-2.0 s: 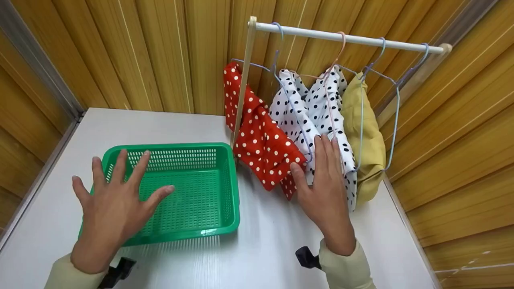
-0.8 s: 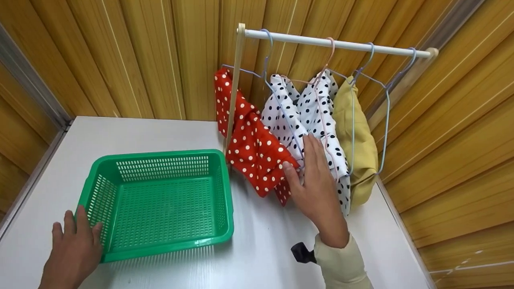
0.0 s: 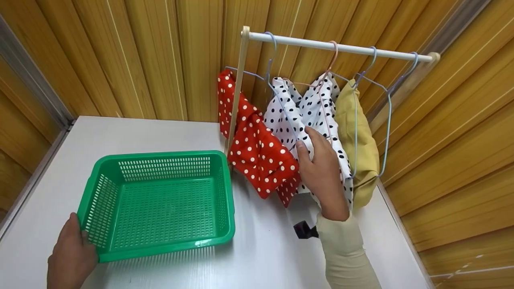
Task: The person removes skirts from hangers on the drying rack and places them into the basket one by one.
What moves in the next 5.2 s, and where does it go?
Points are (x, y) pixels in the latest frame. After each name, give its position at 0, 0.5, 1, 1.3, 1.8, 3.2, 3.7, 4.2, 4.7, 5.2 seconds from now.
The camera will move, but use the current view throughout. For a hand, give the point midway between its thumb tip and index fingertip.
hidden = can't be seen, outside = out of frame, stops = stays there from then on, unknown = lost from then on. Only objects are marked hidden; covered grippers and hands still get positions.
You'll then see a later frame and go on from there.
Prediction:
red polka-dot skirt: (255, 148) (255, 148) (257, 148) (259, 147) (261, 148) (264, 161) (263, 173) stops
blue wire hanger: (273, 93) (274, 92) (279, 92) (282, 88) (287, 84) (293, 100) (295, 110) stops
left hand: (79, 226) (79, 226) (79, 223) (80, 224) (79, 223) (83, 223) (88, 219) (94, 215) (110, 194) (154, 173)
right hand: (307, 136) (295, 134) (299, 131) (302, 129) (308, 131) (313, 160) (315, 173) (319, 175) stops

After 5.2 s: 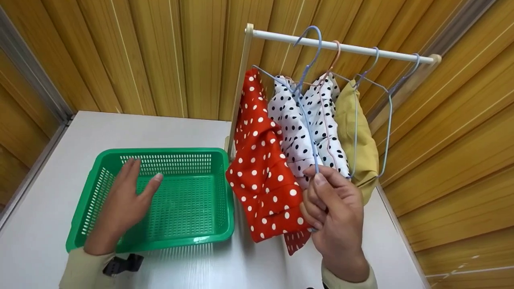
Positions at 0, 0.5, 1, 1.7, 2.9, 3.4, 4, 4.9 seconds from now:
red polka-dot skirt: (263, 169) (263, 170) (264, 171) (264, 171) (264, 151) (249, 141) (237, 137) (197, 158)
blue wire hanger: (297, 108) (298, 110) (297, 110) (313, 109) (338, 117) (334, 117) (340, 119) (341, 122)
left hand: (154, 169) (213, 165) (241, 166) (244, 163) (198, 159) (173, 145) (152, 132) (115, 134)
right hand: (315, 177) (315, 181) (313, 183) (324, 182) (365, 183) (351, 186) (357, 187) (355, 188)

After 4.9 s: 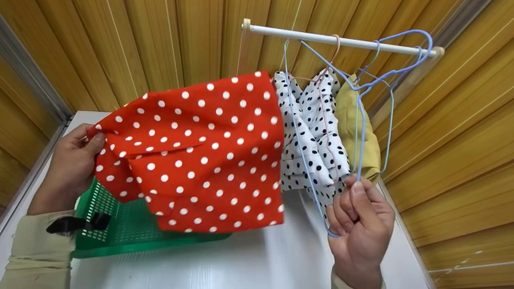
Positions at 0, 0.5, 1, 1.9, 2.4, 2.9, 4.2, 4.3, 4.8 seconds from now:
red polka-dot skirt: (197, 157) hidden hidden (184, 203) (188, 190) hidden (173, 201) (172, 201) (175, 206)
blue wire hanger: (341, 119) (341, 119) (340, 118) (338, 117) (336, 118) (335, 118) (334, 118) (334, 118) (327, 119)
right hand: (356, 186) (353, 184) (353, 185) (349, 185) (347, 187) (344, 188) (342, 187) (341, 187) (336, 194)

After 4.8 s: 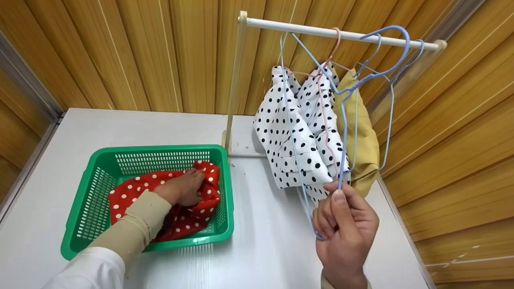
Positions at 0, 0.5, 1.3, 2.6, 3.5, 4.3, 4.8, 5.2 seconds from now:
blue wire hanger: (326, 117) (324, 127) (313, 110) (285, 84) (274, 90) stops
left hand: (207, 195) (180, 182) (81, 207) (80, 207) (80, 208) stops
right hand: (335, 194) (328, 203) (317, 177) (300, 126) (286, 129) (282, 138) (295, 147) (336, 144)

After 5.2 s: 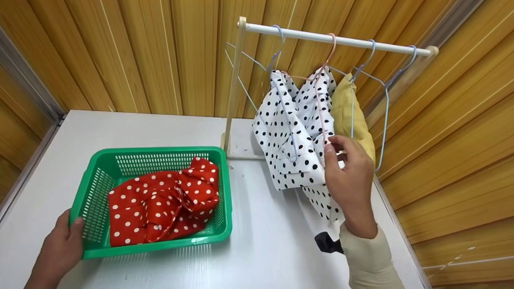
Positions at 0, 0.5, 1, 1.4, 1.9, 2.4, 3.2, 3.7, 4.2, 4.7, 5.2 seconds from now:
white skirt with black dots: (288, 140) (288, 140) (289, 140) (293, 136) (307, 146) (309, 155) (281, 155) (276, 156) (262, 164) (268, 165) (271, 163)
pink wire hanger: (318, 99) (316, 99) (319, 98) (324, 92) (330, 100) (331, 107) (323, 108) (319, 109) (311, 111) stops
left hand: (78, 212) (79, 212) (79, 212) (78, 213) (80, 213) (88, 215) (124, 185) (169, 175) (197, 162) (231, 159) (248, 152)
right hand: (332, 146) (319, 143) (321, 141) (326, 141) (336, 161) (339, 174) (333, 175) (325, 176) (316, 180) stops

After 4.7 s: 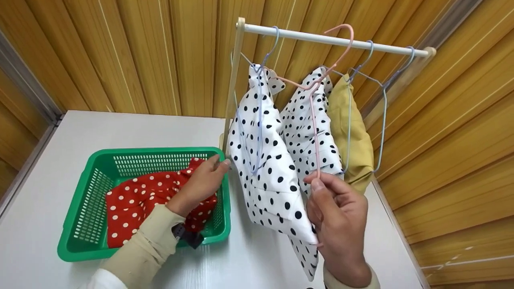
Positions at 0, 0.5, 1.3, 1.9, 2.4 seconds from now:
white skirt with black dots: (268, 167) (270, 165) (258, 171) (261, 163) (256, 155)
pink wire hanger: (310, 114) (313, 112) (323, 120) stops
left hand: (229, 159) (247, 153) (224, 166) (215, 172) (198, 168)
right hand: (312, 183) (314, 184) (329, 177) stops

